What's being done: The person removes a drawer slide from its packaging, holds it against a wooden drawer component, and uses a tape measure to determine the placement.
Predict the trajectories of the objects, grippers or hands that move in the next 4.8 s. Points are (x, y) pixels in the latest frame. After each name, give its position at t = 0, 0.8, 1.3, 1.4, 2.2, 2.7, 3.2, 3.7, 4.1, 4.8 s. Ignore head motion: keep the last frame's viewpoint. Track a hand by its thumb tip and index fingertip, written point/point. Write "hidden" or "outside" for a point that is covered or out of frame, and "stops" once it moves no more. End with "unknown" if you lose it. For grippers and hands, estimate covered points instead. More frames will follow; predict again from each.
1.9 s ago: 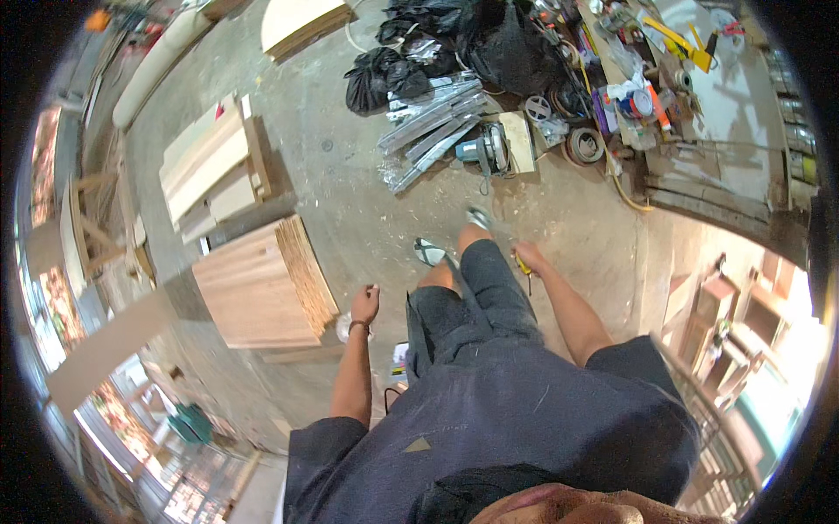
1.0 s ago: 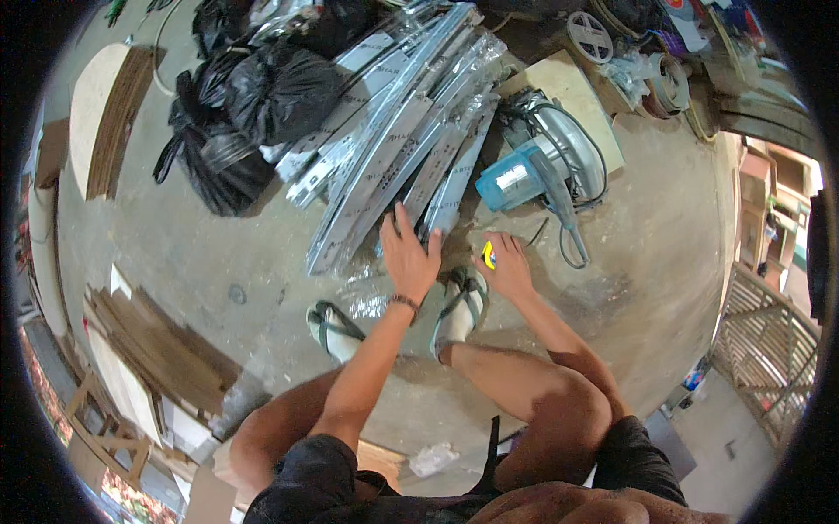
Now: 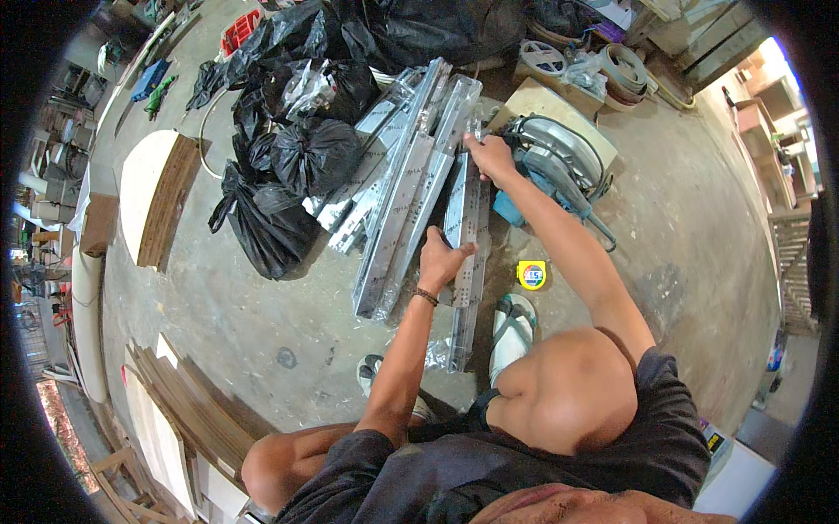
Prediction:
metal drawer slide: (464, 196) (474, 183) (484, 183) (478, 196) (474, 197) (471, 194) (471, 196) (454, 208) (457, 210) (488, 219)
long clear plastic wrapper: (464, 196) (474, 183) (484, 183) (478, 196) (476, 197) (480, 193) (473, 195) (458, 208) (460, 210) (490, 219)
left hand: (472, 247)/(439, 238) (479, 264)/(445, 231) (484, 246)/(453, 233) (485, 245)/(454, 234) (478, 270)/(470, 256) (489, 289)/(486, 247) (482, 264)/(461, 245) (480, 285)/(462, 249) (479, 286)/(462, 258) (478, 280)/(450, 244)
right hand: (462, 135)/(474, 157) (496, 85)/(498, 98) (495, 105)/(497, 117) (479, 131)/(485, 143) (516, 87)/(512, 83) (506, 179)/(506, 170) (494, 210)/(495, 190) (478, 213)/(483, 203) (484, 221)/(485, 216) (526, 166)/(526, 154)

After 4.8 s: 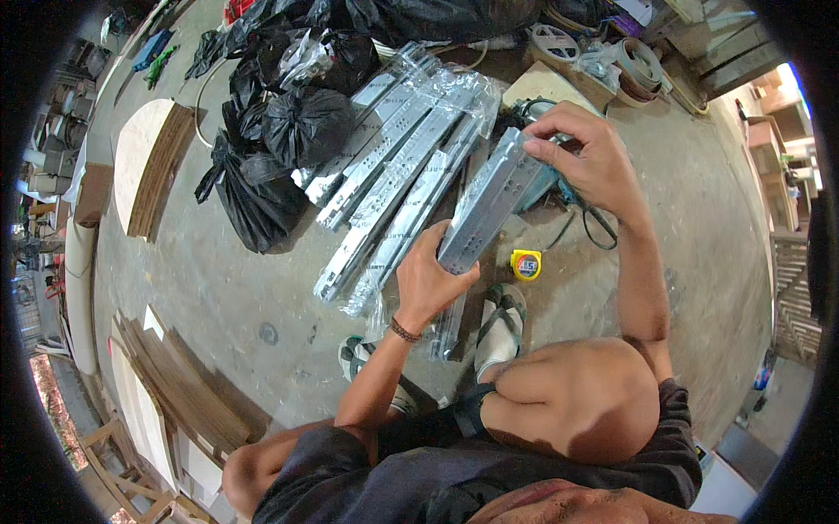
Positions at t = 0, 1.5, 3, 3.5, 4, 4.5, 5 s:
metal drawer slide: (486, 200) (488, 175) (454, 185) (448, 181) (454, 177) (454, 180) (452, 174)
long clear plastic wrapper: (489, 200) (488, 175) (456, 185) (451, 181) (457, 177) (457, 181) (454, 174)
left hand: (471, 264)/(445, 224) (484, 253)/(445, 221) (464, 219)/(440, 226) (459, 213)/(439, 230) (458, 213)/(439, 227) (462, 214)/(444, 229) (454, 208)/(444, 224)
right hand: (532, 146)/(533, 134) (514, 98)/(527, 94) (454, 121)/(464, 126) (458, 133)/(462, 127) (450, 116)/(456, 116) (450, 119)/(459, 125) (464, 137)/(477, 160)

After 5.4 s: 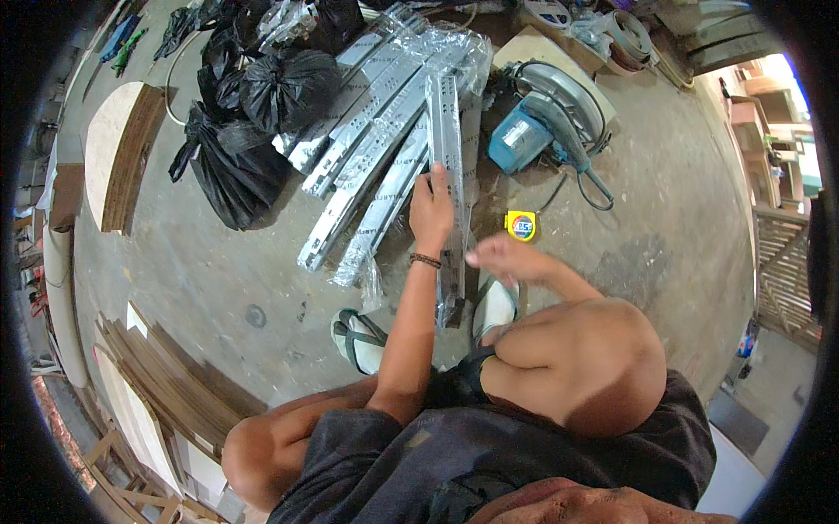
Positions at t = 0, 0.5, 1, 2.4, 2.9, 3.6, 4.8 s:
metal drawer slide: (444, 138) (447, 136) (445, 149) (493, 142) (461, 161) (443, 191) (464, 201)
long clear plastic wrapper: (448, 141) (453, 141) (447, 155) (486, 145) (455, 165) (440, 195) (444, 227)
left hand: (446, 165)/(445, 181) (448, 169)/(433, 168) (427, 178)/(432, 186) (455, 202)/(453, 165) (433, 112)/(385, 93) (373, 130)/(387, 139) (413, 160)/(413, 170)
right hand: (477, 260)/(499, 271) (519, 251)/(524, 251) (454, 206)/(464, 218) (480, 226)/(488, 194) (474, 250)/(483, 204) (482, 274)/(483, 230) (522, 262)/(478, 248)

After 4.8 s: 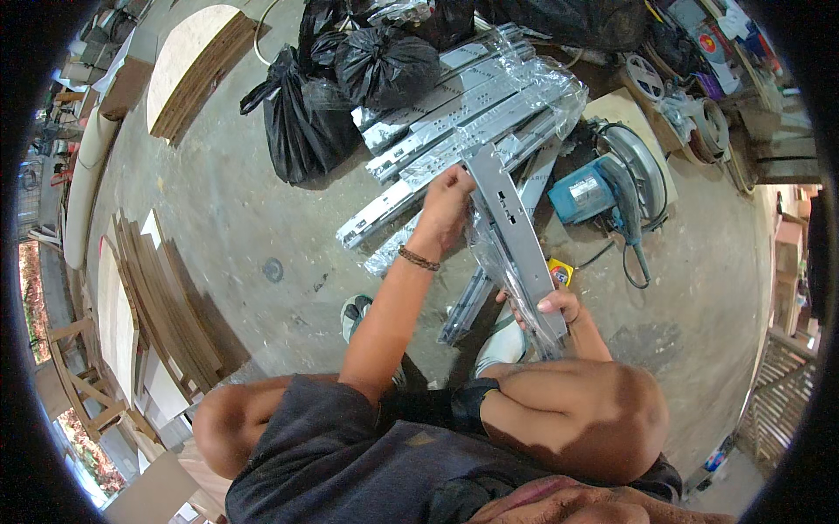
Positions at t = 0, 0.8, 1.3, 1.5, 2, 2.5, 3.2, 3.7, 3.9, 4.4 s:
metal drawer slide: (513, 232) (567, 208) (486, 186) (457, 209) (439, 206) (409, 196) (350, 210) (340, 201) (386, 203) (476, 192)
metal drawer slide: hidden hidden (534, 232) (503, 219) (484, 202) (554, 183) (509, 146) (514, 121) (507, 107) (487, 96)
long clear plastic wrapper: (492, 252) (497, 229) (324, 338) (237, 390) stops
left hand: (479, 178)/(475, 186) (456, 210)/(450, 187) (528, 210)/(521, 206) (486, 200)/(489, 171) (457, 193)/(460, 155) (395, 175)/(398, 141) (321, 189)/(306, 163) (290, 185)/(288, 166) (346, 180)/(347, 160) (397, 76)/(376, 72)
right hand: (547, 307)/(509, 280) (544, 273)/(548, 253) (512, 273)/(533, 230) (521, 249)/(513, 241) (518, 246)/(515, 257) (534, 221)/(534, 224) (498, 169)/(497, 177) (498, 137)/(518, 140) (496, 132)/(526, 119) (461, 232)/(482, 198)

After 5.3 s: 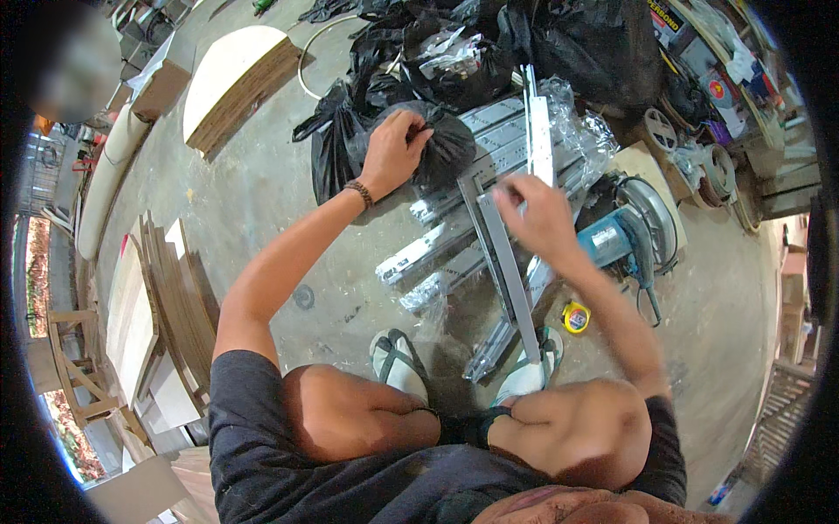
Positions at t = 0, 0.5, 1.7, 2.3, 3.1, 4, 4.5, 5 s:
small black plastic bag: (433, 141) (443, 125) (445, 117) (450, 123) (455, 133) stops
gray plastic locking clip: hidden hidden hidden hidden (448, 89) (470, 90) (479, 94) (464, 98)
small clear plastic packet: hidden hidden hidden hidden (450, 89) (470, 91) (481, 94) (460, 100)
left hand: (430, 132)/(420, 124) (446, 123)/(443, 115) (441, 143)/(454, 129) (441, 140)/(430, 128) (435, 90)/(435, 96) (473, 88)/(468, 85) (476, 90)/(471, 86) (456, 98)/(448, 95)
right hand: (498, 197)/(503, 185) (457, 113)/(464, 107) (476, 131)/(467, 118) (478, 137)/(495, 115) (467, 92)/(469, 85) (475, 88)/(487, 83) (530, 73)/(530, 63) (474, 98)/(474, 92)

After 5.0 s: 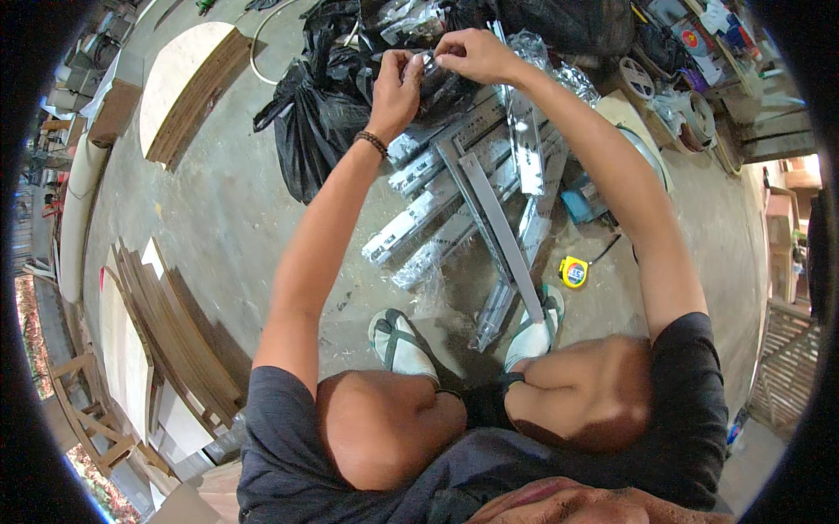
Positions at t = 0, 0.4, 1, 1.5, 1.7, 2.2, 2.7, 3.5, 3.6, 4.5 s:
metal drawer slide: (490, 223) (490, 223) (490, 223) (490, 228) (484, 229) (418, 248) (413, 265) (425, 257) (426, 258) (432, 253)
gray plastic locking clip: (427, 62) (429, 72) (468, 56) (492, 128) (492, 123) (513, 134) (520, 189) (522, 187) stops
small clear plastic packet: (422, 64) (417, 83) (407, 86) (419, 81) (419, 81) hidden hidden hidden hidden hidden
left hand: (419, 62)/(409, 60) (434, 95)/(409, 76) (415, 100)/(398, 88) (496, 220)/(474, 226) (478, 213)/(471, 214) (418, 204)/(417, 226) (419, 232)/(424, 243) (423, 224)/(421, 238) (425, 225)/(423, 238) (432, 222)/(423, 230)
right hand: (438, 60)/(436, 54) (439, 81)/(438, 68) (491, 43)/(492, 38) (504, 136)/(503, 124) (505, 137)/(503, 127) (531, 148)/(520, 122) (554, 189)/(532, 182) (528, 180)/(520, 153) (526, 179)/(518, 155) (521, 163)/(515, 147)

